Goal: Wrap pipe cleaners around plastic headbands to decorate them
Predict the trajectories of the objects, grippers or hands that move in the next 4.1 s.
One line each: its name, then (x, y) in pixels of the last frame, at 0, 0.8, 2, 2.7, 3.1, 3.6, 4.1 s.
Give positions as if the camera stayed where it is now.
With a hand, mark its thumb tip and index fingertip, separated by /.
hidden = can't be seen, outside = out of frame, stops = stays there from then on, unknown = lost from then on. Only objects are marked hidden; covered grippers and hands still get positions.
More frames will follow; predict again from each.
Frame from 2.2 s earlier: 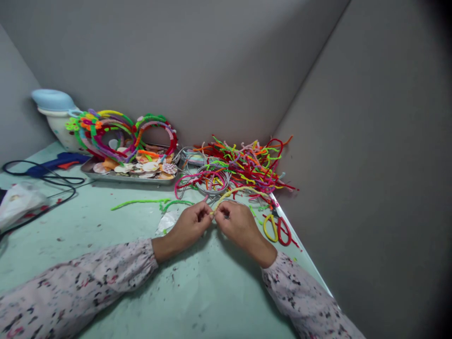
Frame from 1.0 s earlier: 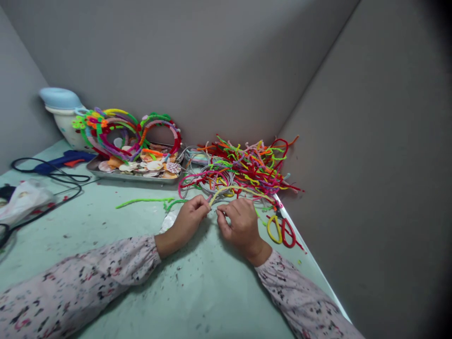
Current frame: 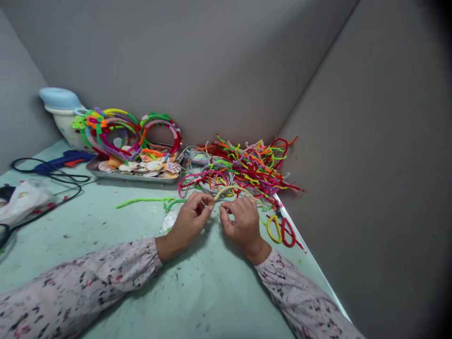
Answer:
pale yellow pipe cleaner: (237, 187) (233, 193) (221, 203) (217, 210) (217, 210) (217, 212) (216, 213)
left hand: (212, 206)/(214, 203) (212, 205)/(215, 202) (213, 205)/(214, 209) (213, 205)/(212, 214) (214, 204)/(212, 214) (213, 203)/(208, 215) (213, 203)/(212, 210)

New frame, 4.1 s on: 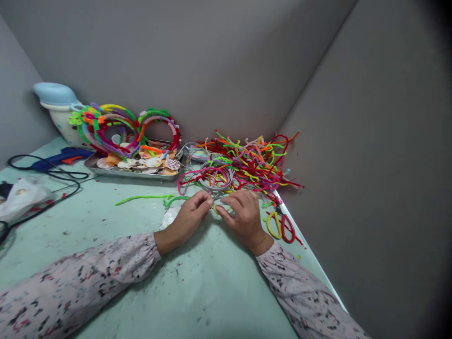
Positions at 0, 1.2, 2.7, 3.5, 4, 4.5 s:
pale yellow pipe cleaner: (215, 210) (217, 220) (264, 238) (263, 205) (266, 205) (265, 195)
thin gray plastic headband: (218, 202) (214, 202) (218, 202) (220, 210) (220, 210) (229, 213)
left hand: (213, 200)/(211, 206) (213, 201)/(210, 208) (215, 204)/(212, 211) (218, 209)/(216, 216) (218, 210)/(216, 214) (207, 198)/(206, 205)
right hand: (219, 207)/(222, 203) (216, 211)/(216, 203) (223, 205)/(218, 206) (226, 210)/(226, 217) (225, 211)/(222, 217) (212, 200)/(217, 209)

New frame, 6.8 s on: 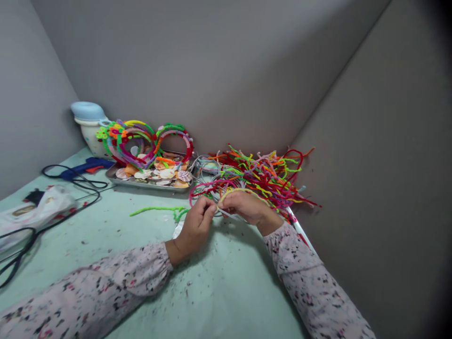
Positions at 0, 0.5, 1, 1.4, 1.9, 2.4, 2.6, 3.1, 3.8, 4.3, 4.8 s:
pale yellow pipe cleaner: (244, 190) (223, 194) (228, 193) (229, 194) (224, 201) (221, 209) (221, 211) (222, 211) (223, 212) (224, 214) (225, 218)
thin gray plastic headband: (230, 216) (230, 210) (216, 213) (218, 213) hidden hidden hidden hidden hidden hidden hidden
left hand: (214, 206)/(214, 212) (211, 203)/(211, 210) (214, 204)/(213, 210) (215, 206)/(215, 212) (217, 207)/(216, 214) (217, 208)/(217, 213) (218, 209)/(218, 214) (218, 210)/(217, 215) (220, 210)/(219, 217) stops
right hand: (221, 207)/(224, 210) (225, 199)/(226, 208) (220, 210)/(217, 206) (223, 211)/(220, 209) (224, 212)/(220, 209) (225, 211)/(221, 212) (226, 212)/(222, 214) stops

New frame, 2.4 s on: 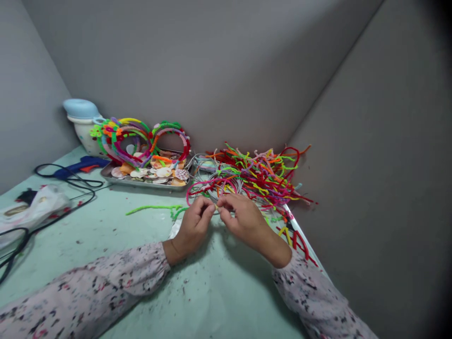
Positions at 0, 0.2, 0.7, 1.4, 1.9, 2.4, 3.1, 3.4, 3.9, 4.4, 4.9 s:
pale yellow pipe cleaner: (218, 206) (218, 209) (219, 209) (219, 209) (220, 212) (221, 215) (214, 209) (218, 224) (242, 194) (253, 262) (259, 243)
thin gray plastic headband: hidden hidden hidden hidden hidden hidden (214, 200) (219, 203) (224, 200) (216, 198) (216, 199)
left hand: (214, 206)/(213, 211) (215, 207)/(215, 212) (215, 207)/(214, 212) (216, 207)/(216, 214) (216, 207)/(218, 215) (217, 207)/(216, 216) (207, 193)/(206, 203) (207, 192)/(205, 202) (211, 195)/(209, 206) (214, 199)/(212, 211) (214, 199)/(212, 208)
right hand: (221, 208)/(217, 209) (223, 209)/(219, 212) (222, 209)/(219, 213) (223, 211)/(220, 215) (225, 210)/(224, 215) (226, 210)/(225, 214) (220, 227)/(214, 207) (215, 233)/(211, 213) (244, 209)/(227, 204) (222, 204)/(216, 201) (220, 208)/(217, 203)

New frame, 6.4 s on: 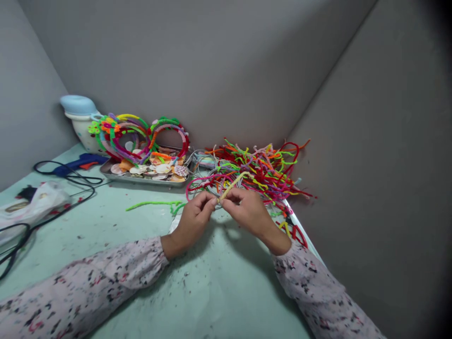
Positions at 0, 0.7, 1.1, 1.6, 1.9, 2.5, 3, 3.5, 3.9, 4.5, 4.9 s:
pale yellow pipe cleaner: (240, 177) (236, 181) (235, 182) (230, 186) (230, 187) (231, 185) (231, 185) (232, 183) (231, 183) (230, 184) (240, 190)
left hand: (216, 200)/(216, 208) (219, 204)/(219, 212) (218, 205)/(219, 212) (220, 209)/(221, 216) (221, 210)/(222, 217) (223, 212)/(221, 215) (222, 211)/(221, 217) (218, 207)/(215, 218) stops
right hand: (224, 201)/(220, 204) (226, 205)/(229, 211) (226, 205)/(229, 211) (228, 208)/(230, 215) (230, 210)/(232, 216) (228, 209)/(230, 215) (228, 208)/(231, 216) (230, 212)/(227, 212) (230, 211)/(224, 209) stops

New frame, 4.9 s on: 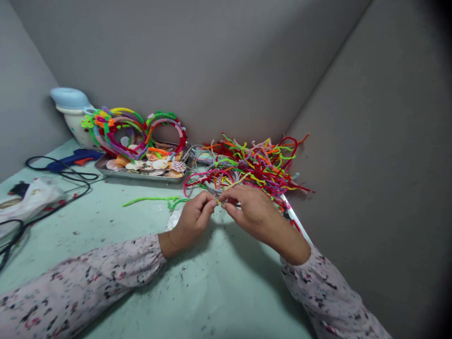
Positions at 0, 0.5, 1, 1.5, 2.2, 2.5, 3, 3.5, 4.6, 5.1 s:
pale yellow pipe cleaner: (237, 183) (232, 186) (219, 202) (219, 202) (220, 203) (220, 203) (220, 210) (221, 212) (221, 216) (254, 248)
left hand: (216, 201)/(215, 209) (216, 201)/(215, 209) (216, 202)/(216, 209) (216, 202)/(216, 209) (216, 202)/(217, 209) (215, 202)/(216, 208) (215, 201)/(214, 209) (217, 201)/(216, 211) (208, 186)/(207, 198) (214, 191)/(210, 204)
right hand: (225, 205)/(219, 203) (225, 204)/(220, 201) (226, 205)/(222, 206) (225, 204)/(223, 207) (224, 207)/(225, 212) (221, 206)/(224, 210) (225, 209)/(224, 212) (224, 208)/(227, 212) (217, 230)/(204, 198) (237, 204)/(223, 201)

